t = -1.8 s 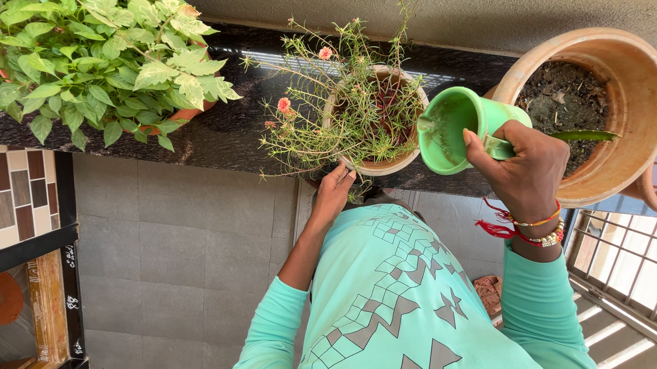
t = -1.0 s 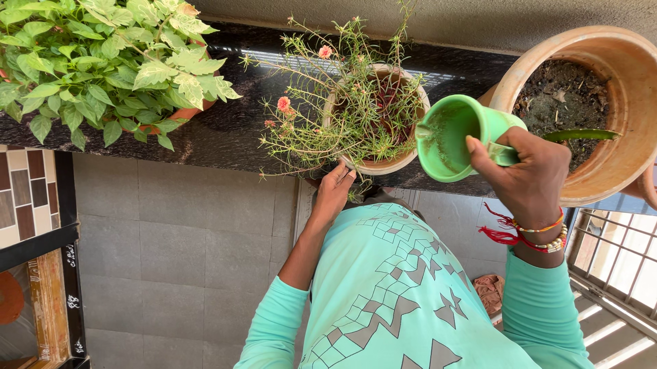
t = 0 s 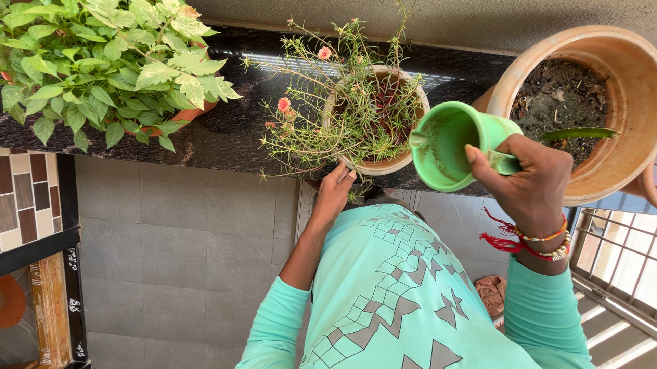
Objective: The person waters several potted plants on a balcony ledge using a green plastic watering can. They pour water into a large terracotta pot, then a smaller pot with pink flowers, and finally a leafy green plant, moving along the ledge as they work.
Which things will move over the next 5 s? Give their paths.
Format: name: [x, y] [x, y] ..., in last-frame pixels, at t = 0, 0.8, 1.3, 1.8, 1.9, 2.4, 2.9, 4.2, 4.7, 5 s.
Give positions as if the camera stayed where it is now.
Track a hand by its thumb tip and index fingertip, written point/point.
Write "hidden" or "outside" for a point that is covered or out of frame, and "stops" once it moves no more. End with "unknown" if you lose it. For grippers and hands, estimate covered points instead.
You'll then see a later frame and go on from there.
green plastic watering mug: [462, 146] [465, 149] [451, 147] [445, 142] [447, 143] [433, 139] [455, 148] [459, 150] [459, 152] [465, 149]
right hand: [470, 152]/[499, 166] [479, 156]/[507, 176] [446, 161]/[479, 168] [458, 148]/[486, 163] [457, 149]/[485, 163] [429, 151]/[464, 157] [467, 154]/[494, 168] [458, 164]/[490, 174] [472, 162]/[499, 177] [465, 162]/[497, 176]

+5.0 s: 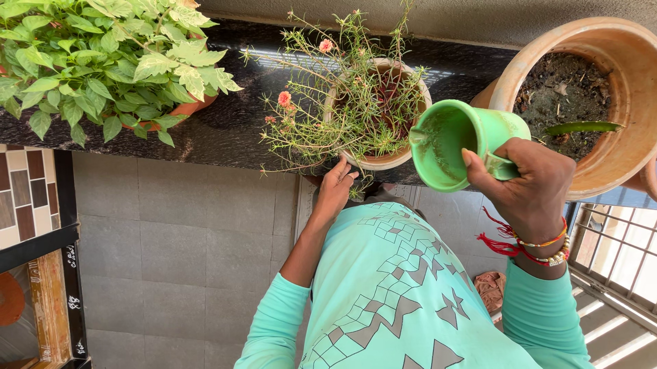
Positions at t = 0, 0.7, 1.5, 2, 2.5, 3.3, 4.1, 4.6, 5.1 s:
green plastic watering mug: [467, 145] [467, 146] [465, 142] [465, 139] [459, 140] [452, 139] [462, 142] [473, 148] [469, 150]
right hand: [466, 157]/[499, 171] [476, 156]/[506, 174] [479, 151]/[503, 166] [460, 152]/[494, 165] [472, 148]/[499, 162] [461, 149]/[494, 161] [462, 156]/[496, 169] [489, 156]/[513, 176] [473, 160]/[505, 172]

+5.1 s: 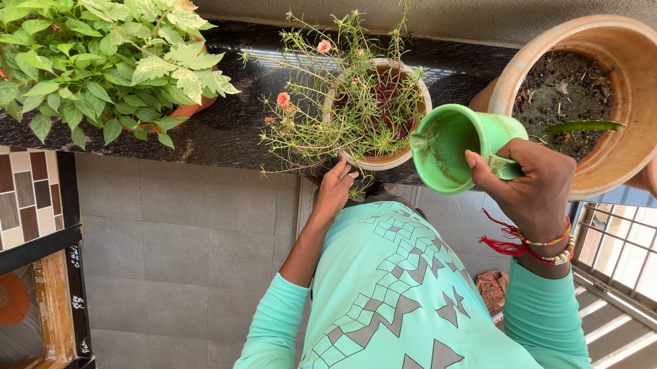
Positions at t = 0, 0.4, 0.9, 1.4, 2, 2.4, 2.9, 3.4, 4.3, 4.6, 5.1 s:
green plastic watering mug: [466, 148] [475, 149] [463, 145] [478, 149] [463, 151] [473, 151] [457, 144] [455, 134] [458, 128] [455, 125] [468, 125]
right hand: [469, 158]/[502, 170] [481, 158]/[512, 174] [474, 153]/[502, 169] [496, 155]/[518, 174] [476, 158]/[502, 173] [477, 161]/[506, 179] [460, 154]/[492, 170] [458, 143]/[490, 158] [468, 124]/[494, 148] [464, 120]/[492, 143] [481, 123]/[502, 145]

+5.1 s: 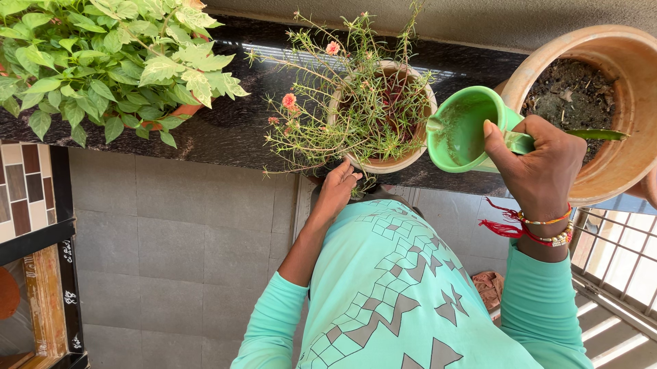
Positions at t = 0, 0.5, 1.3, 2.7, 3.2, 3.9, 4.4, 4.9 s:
green plastic watering mug: [475, 130] [478, 124] [473, 140] [451, 160] [423, 173] [432, 170] [429, 167] [423, 162]
left hand: [355, 176]/[348, 156] [354, 176]/[348, 155] [354, 177]/[348, 158] [351, 182]/[345, 161] [342, 188]/[342, 164] [345, 189]/[344, 166] [345, 194]/[344, 173] [249, 189]/[252, 180]
right hand: [489, 129]/[509, 150] [496, 124]/[516, 147] [475, 143]/[501, 159] [456, 165]/[481, 183] [428, 182]/[452, 207] [437, 173]/[464, 195] [432, 172]/[461, 193] [439, 172]/[458, 191]

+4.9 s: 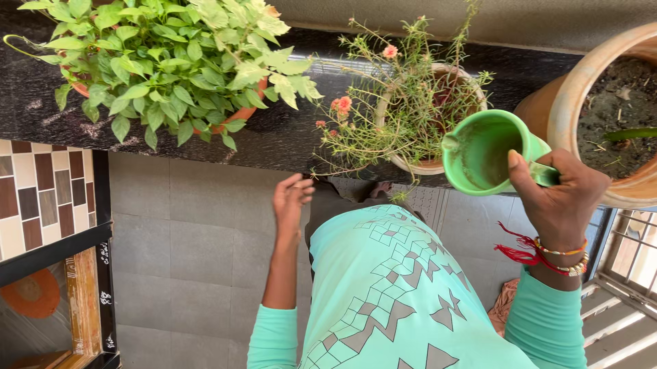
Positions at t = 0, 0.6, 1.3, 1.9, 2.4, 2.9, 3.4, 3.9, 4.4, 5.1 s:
green plastic watering mug: [495, 153] [454, 147] [348, 146] [305, 152] [331, 134] [196, 75] [156, 52] [159, 44] [141, 25] [156, 47]
left hand: [299, 185]/[300, 176] [217, 148]/[218, 144] [192, 135]/[187, 125] [185, 136]/[189, 130] [179, 134]/[179, 125] [149, 123]/[153, 120] [144, 121]/[151, 112] [149, 121]/[151, 116] [147, 118]/[150, 115] [153, 122]/[150, 107]
right hand: [515, 162]/[533, 181] [476, 150]/[491, 175] [370, 146]/[384, 171] [320, 153]/[345, 168] [349, 151]/[370, 165] [187, 80]/[223, 101] [155, 71]/[179, 96] [157, 51]/[187, 83] [147, 31]/[174, 57] [156, 64]/[179, 85]

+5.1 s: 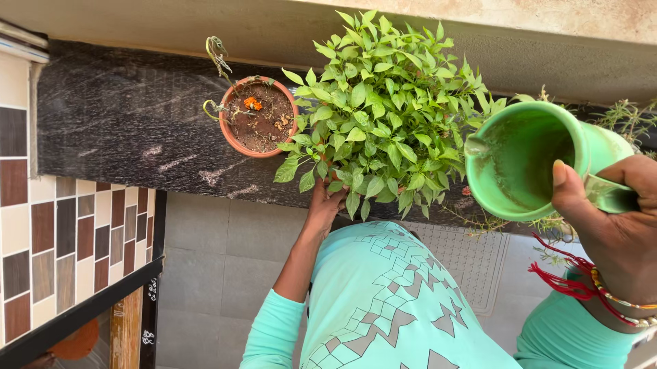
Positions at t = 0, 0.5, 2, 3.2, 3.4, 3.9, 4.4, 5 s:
green plastic watering mug: [544, 160] [540, 165] [549, 144] [545, 156] [553, 161] [541, 156] [542, 166] [550, 173]
right hand: [564, 180]/[586, 201] [576, 180]/[579, 191] [570, 172]/[582, 177] [570, 182]/[583, 185] [574, 186]/[574, 178] [556, 183]/[585, 203] [587, 172]/[587, 193] [589, 192]/[561, 183]

